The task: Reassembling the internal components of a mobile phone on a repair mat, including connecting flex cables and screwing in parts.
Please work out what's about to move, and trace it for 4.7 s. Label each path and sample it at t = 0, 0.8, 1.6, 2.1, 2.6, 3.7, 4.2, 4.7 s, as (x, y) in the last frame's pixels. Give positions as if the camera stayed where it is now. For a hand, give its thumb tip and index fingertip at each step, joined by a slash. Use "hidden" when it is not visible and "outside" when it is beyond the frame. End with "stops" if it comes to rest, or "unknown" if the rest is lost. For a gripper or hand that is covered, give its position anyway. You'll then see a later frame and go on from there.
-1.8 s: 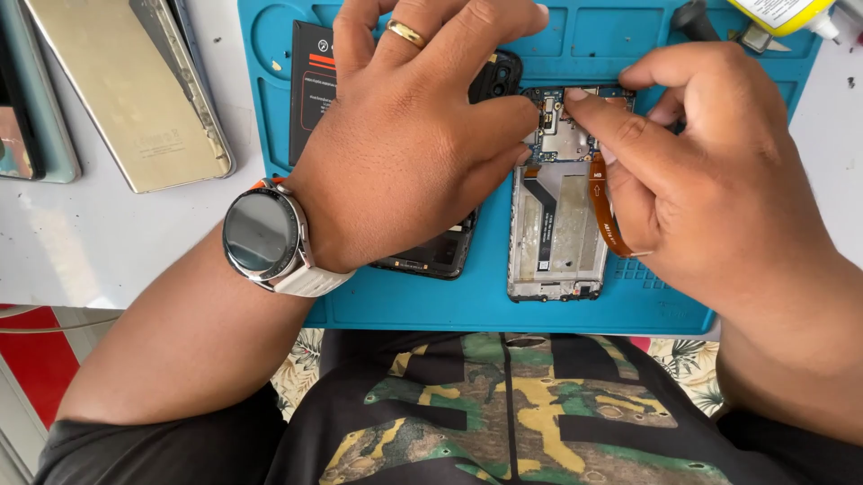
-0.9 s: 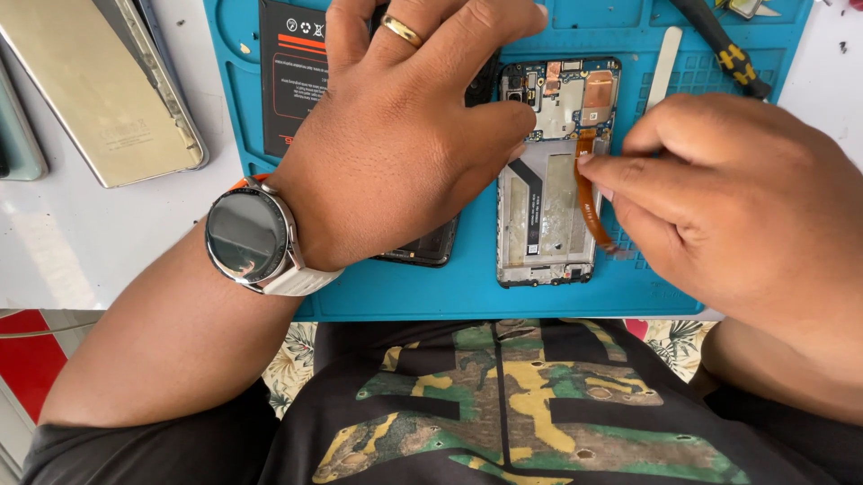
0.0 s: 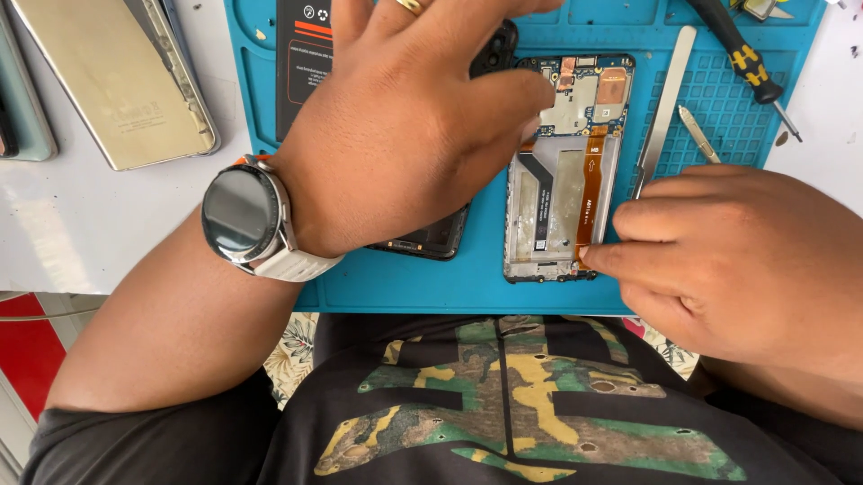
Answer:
opened phone frame with mainboard: (566, 170) (558, 190) (551, 207) (545, 212) (564, 166) stops
left hand: (518, 88)/(514, 119) (484, 148)/(478, 170) (478, 153)/(486, 164) (463, 154)/(467, 172) (409, 87)/(354, 76) unknown
right hand: (621, 262)/(585, 254) (550, 176)/(556, 138) (544, 180)/(541, 139) (541, 168)/(549, 157) (588, 146)/(592, 95) (566, 172)/(577, 109) (568, 171)/(569, 122) (635, 116)/(664, 37)

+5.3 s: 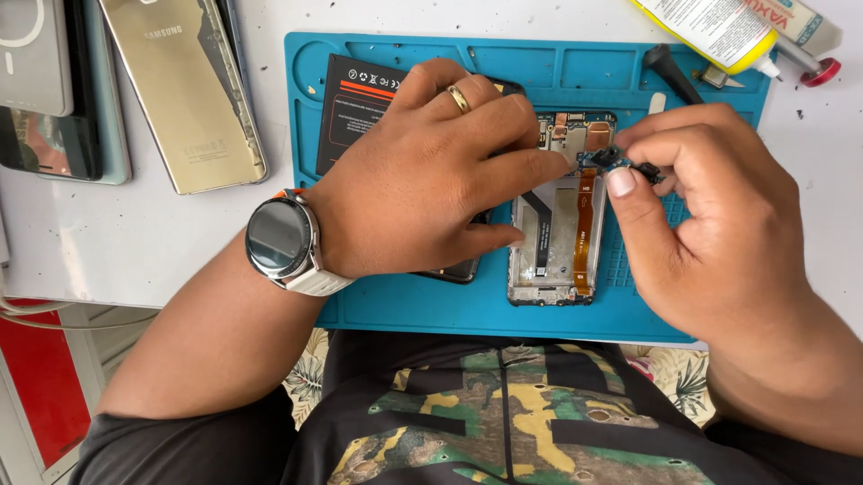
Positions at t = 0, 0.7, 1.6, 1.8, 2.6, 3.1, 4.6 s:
opened phone frame with mainboard: (560, 207) (560, 207) (562, 211) (566, 213) (601, 246) (604, 66) (558, 212)
orange flex cable: (584, 232) (584, 232) (584, 232) (584, 232) (646, 266) (556, 17) (528, 215)
small blue charging board: (620, 162) (654, 157) (590, 182) (594, 176) (630, 195) (814, 103) (625, 175)
left hand: (512, 229)/(564, 164) (503, 237)/(529, 168) (497, 241)/(531, 159) (505, 232)/(528, 160) (539, 176)/(582, 108) (475, 91)/outside (507, 113)/(481, 24)
right hand: (620, 172)/(633, 164) (655, 167)/(661, 162) (598, 188)/(596, 193) (599, 182)/(598, 190) (653, 214)/(624, 191) (828, 112)/(777, 111) (639, 177)/(631, 178)

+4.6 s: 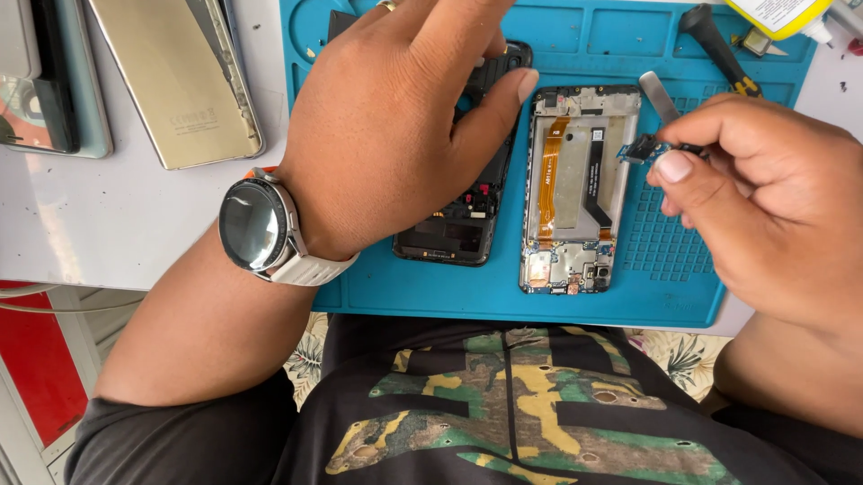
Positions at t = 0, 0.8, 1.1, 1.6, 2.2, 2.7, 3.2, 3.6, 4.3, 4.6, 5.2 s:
opened phone frame with mainboard: (577, 191) (579, 193) (581, 193) (582, 211) stops
small blue charging board: (653, 151) (670, 93) (700, 80) (633, 116) (617, 117) (656, 84) stops
left hand: (528, 81)/outside (557, 164)/(576, 98) (548, 188)/(584, 107) (540, 206)/(597, 126) (537, 134)/(534, 125) (468, 49)/(468, 51) (458, 99)/(437, 73) (495, 76)/(467, 71) (504, 59)/(471, 70) (573, 112)/(550, 116) (611, 189)/(604, 179)
right hand: (668, 153)/(657, 155) (676, 105)/(680, 67) (703, 93)/(712, 59) (642, 110)/(638, 101) (634, 117)/(629, 98) (691, 86)/(674, 70) (666, 108)/(681, 62) (653, 109)/(667, 66) (657, 108)/(667, 74) (632, 154)/(661, 98) (614, 195)/(621, 168)

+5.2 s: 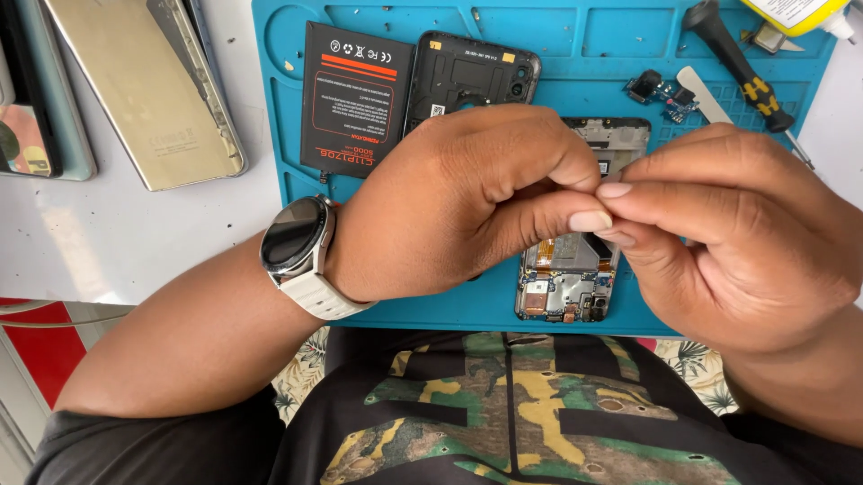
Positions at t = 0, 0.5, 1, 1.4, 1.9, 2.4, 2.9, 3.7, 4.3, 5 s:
opened phone frame with mainboard: (573, 249) (580, 223) (578, 225) (576, 224) (573, 223) (575, 223) (574, 224) (575, 224) (581, 223) (586, 224)
left hand: (596, 221)/(591, 206) (559, 208)/(585, 119) (559, 189)/(561, 144) (558, 185)/(566, 141) (557, 186)/(565, 139) (559, 185)/(559, 142) (558, 181)/(553, 145) (559, 188)/(560, 143) (554, 184)/(572, 127) (556, 188)/(560, 146)
right hand: (606, 217)/(614, 187) (671, 128)/(664, 112) (627, 127)/(609, 124) (596, 148)/(593, 131) (597, 143)/(596, 126) (589, 148)/(585, 132) (597, 140)/(593, 133) (598, 140)/(595, 133) (664, 104)/(661, 89) (682, 108)/(712, 67)

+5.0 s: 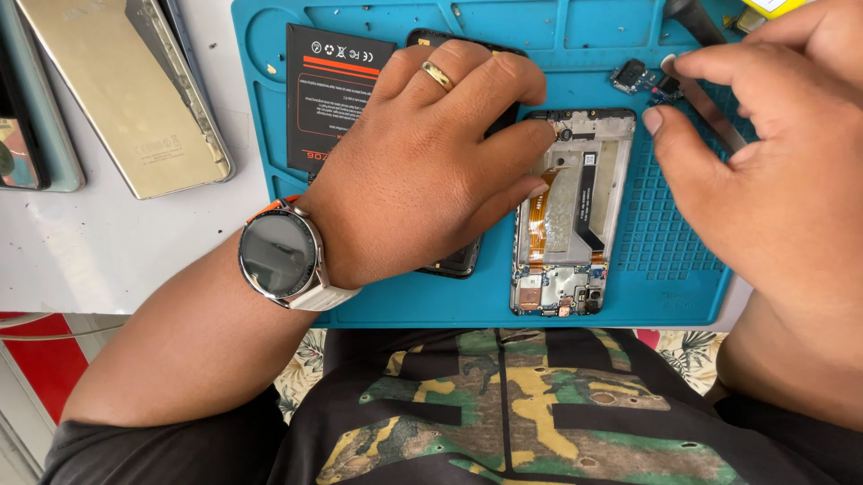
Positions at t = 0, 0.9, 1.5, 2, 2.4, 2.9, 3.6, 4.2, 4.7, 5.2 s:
small blue charging board: (646, 81) (570, 108) (559, 124) (555, 126) (553, 126) (554, 127) (562, 128) (549, 128) stops
left hand: (539, 178)/(540, 137) (523, 148)/(515, 122) (505, 150)/(528, 103) (515, 143)/(516, 115) (526, 135)/(506, 150) (519, 136)/(496, 152) (525, 136)/(530, 126) (526, 138)/(506, 154) (529, 140)/(503, 155) (521, 144)/(492, 162)
right hand: (661, 96)/(689, 55) (608, 88)/(598, 86) (590, 103)/(582, 95) (588, 120)/(581, 99) (588, 126)/(579, 102) (583, 133)/(578, 100) (581, 146)/(578, 101) (581, 135)/(576, 125) (586, 123)/(565, 140) (596, 132)/(558, 144)

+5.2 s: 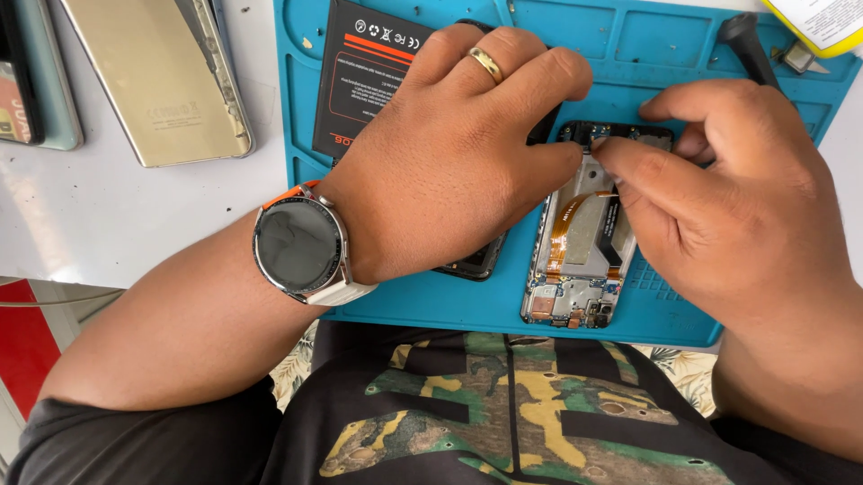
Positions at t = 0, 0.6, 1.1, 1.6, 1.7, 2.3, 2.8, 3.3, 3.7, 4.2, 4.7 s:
curved metal tweezers: hidden hidden hidden (743, 127) (743, 127) (709, 104) (769, 122) (768, 99) (767, 109) (766, 111) (774, 110)
left hand: (569, 150)/(537, 165) (568, 147)/(535, 160) (580, 150)/(551, 158) (582, 146)/(562, 150) (585, 143)/(557, 149) (579, 147)/(544, 156) (588, 165)/(566, 159) (584, 163)/(578, 159) (580, 171)/(581, 156) (582, 160)/(571, 159) (580, 160)/(582, 138)
right hand: (641, 143)/(600, 151) (622, 133)/(610, 131) (621, 134)/(622, 132) (737, 151)/(765, 169) (724, 157)/(759, 170) (744, 119)/(760, 103) (752, 125)/(795, 103) (709, 93)/(763, 81) (699, 105)/(770, 84) (695, 108)/(766, 87) (694, 103)/(755, 86)

